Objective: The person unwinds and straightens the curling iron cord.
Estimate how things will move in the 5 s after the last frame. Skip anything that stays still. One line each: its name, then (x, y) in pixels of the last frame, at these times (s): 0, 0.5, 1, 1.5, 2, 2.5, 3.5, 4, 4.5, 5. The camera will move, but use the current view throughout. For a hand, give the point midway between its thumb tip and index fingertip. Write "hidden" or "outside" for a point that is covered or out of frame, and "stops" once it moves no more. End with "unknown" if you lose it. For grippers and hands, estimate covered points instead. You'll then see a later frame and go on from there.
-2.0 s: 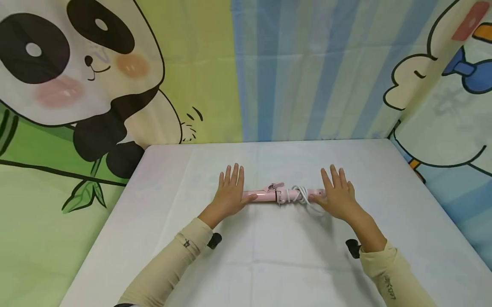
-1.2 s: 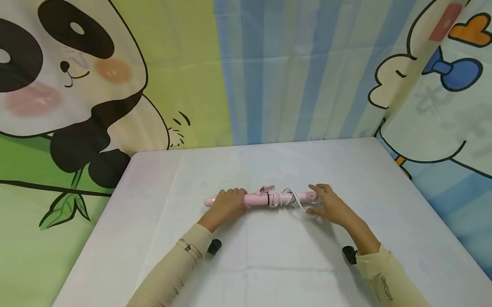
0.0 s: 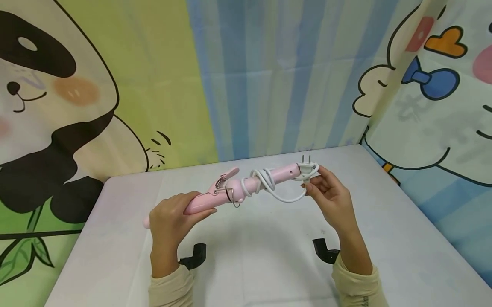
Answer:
pink curling iron with white cord: (233, 191) (233, 190) (236, 188) (231, 190) (230, 184) (227, 184) (237, 201) (223, 182) (235, 184) (237, 185)
right hand: (308, 177) (304, 173) (307, 171) (303, 182) (299, 176) (308, 178) (331, 169) (319, 193) (296, 201) (261, 213)

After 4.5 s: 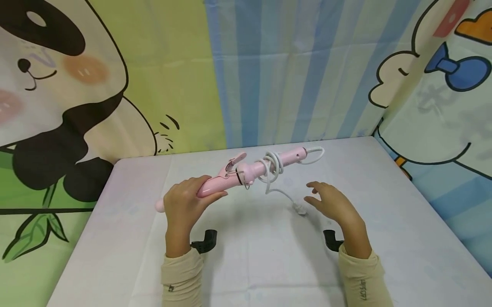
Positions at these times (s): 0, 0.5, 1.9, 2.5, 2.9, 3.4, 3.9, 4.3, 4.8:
pink curling iron with white cord: (244, 174) (245, 175) (244, 188) (242, 183) (230, 174) (237, 182) (236, 186) (227, 181) (218, 170)
left hand: (215, 188) (216, 189) (215, 197) (213, 193) (205, 188) (207, 194) (207, 197) (199, 194) (192, 188)
right hand: (304, 193) (268, 203) (327, 166) (309, 180) (295, 188) (315, 173) (351, 162) (394, 161) (355, 179)

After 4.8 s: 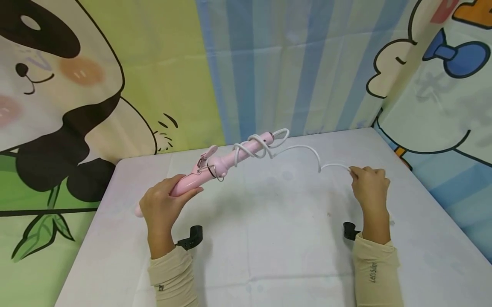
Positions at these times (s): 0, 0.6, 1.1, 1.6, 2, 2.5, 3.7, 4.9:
pink curling iron with white cord: (215, 167) (218, 169) (226, 170) (228, 174) (231, 185) (220, 179) (238, 172) (226, 178)
left hand: (190, 186) (193, 185) (199, 186) (201, 188) (203, 196) (193, 192) (210, 186) (199, 193)
right hand: (352, 172) (330, 157) (294, 175) (299, 177) (325, 160) (343, 157) (283, 176) (312, 163)

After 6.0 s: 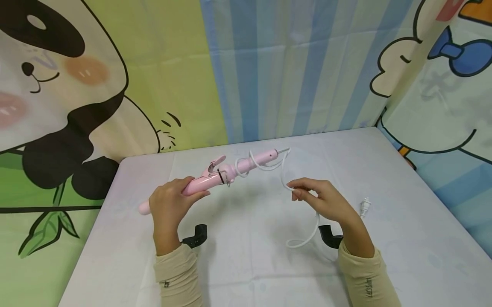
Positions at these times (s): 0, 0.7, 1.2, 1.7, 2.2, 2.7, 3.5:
pink curling iron with white cord: (225, 173) (229, 178) (229, 169) (242, 170) (234, 172) (230, 185) (182, 156)
left hand: (199, 189) (201, 191) (201, 184) (216, 184) (207, 185) (201, 194) (164, 177)
right hand: (291, 190) (320, 160) (294, 174) (275, 186) (286, 178) (320, 160) (306, 172)

